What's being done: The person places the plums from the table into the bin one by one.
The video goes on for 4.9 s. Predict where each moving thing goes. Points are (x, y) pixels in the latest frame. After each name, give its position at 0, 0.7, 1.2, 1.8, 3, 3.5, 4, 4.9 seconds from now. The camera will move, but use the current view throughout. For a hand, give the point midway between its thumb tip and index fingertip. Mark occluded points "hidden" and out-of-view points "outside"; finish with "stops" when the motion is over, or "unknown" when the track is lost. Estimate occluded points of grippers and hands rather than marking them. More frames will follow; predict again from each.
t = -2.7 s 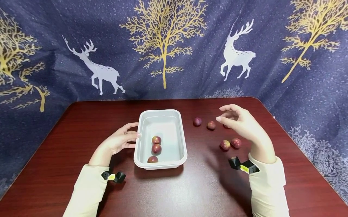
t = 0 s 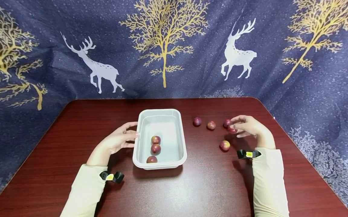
red-yellow plum: (232, 129) (229, 116) (221, 113) (200, 113) (160, 116) (154, 123) (154, 128) (149, 134)
right hand: (231, 125) (231, 111) (223, 109) (203, 108) (160, 110) (153, 119) (152, 124) (154, 123)

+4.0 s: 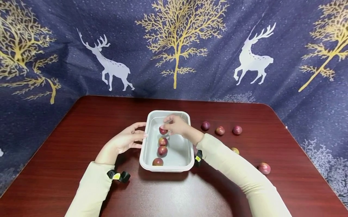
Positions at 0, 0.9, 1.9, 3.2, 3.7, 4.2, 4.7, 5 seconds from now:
red-yellow plum: (164, 130) (158, 136) stops
right hand: (161, 125) (163, 125) (172, 118) (203, 122) (212, 129) (220, 132) (227, 136) (231, 141)

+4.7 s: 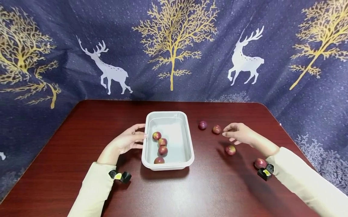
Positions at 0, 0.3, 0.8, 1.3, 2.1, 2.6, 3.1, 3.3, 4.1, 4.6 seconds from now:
red-yellow plum: (231, 150) (231, 150) (231, 150) (231, 149) (222, 147) (219, 141) (214, 137) (210, 136) (195, 131) (183, 131)
right hand: (223, 133) (226, 139) (227, 145) (226, 147) (220, 142) (217, 137) (212, 133) (208, 132) (195, 127) (182, 126)

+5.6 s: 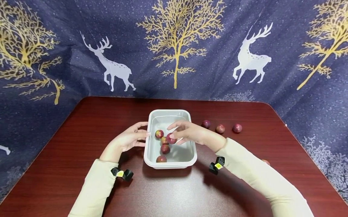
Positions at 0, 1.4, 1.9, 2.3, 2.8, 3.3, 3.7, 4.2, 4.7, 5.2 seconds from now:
red-yellow plum: (171, 139) (185, 150) stops
right hand: (169, 133) (167, 136) (169, 129) (177, 126) (190, 126) (203, 129) (214, 134) (224, 142) (237, 149) (248, 156)

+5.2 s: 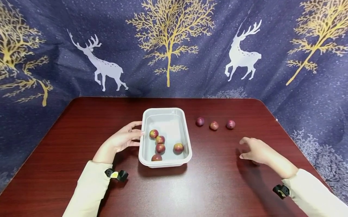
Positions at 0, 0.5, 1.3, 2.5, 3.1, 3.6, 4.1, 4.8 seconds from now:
red-yellow plum: (255, 159) (255, 159) (251, 156) (235, 149) (220, 142) (211, 138) (205, 132) (196, 125)
right hand: (241, 152) (249, 155) (249, 160) (232, 143) (218, 136) (209, 132) (203, 127) (195, 119)

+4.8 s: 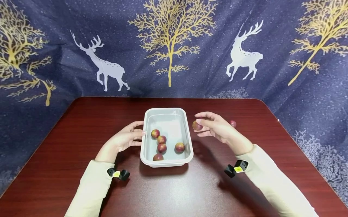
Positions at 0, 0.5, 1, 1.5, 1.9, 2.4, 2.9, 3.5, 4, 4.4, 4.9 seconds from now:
red-yellow plum: (197, 125) (191, 122) (185, 121) (179, 120) (173, 120) (171, 122) (167, 125) (164, 128) (165, 131) stops
right hand: (196, 119) (189, 116) (183, 115) (176, 114) (171, 114) (168, 116) (164, 119) (163, 122) (162, 121) (164, 119) (170, 112)

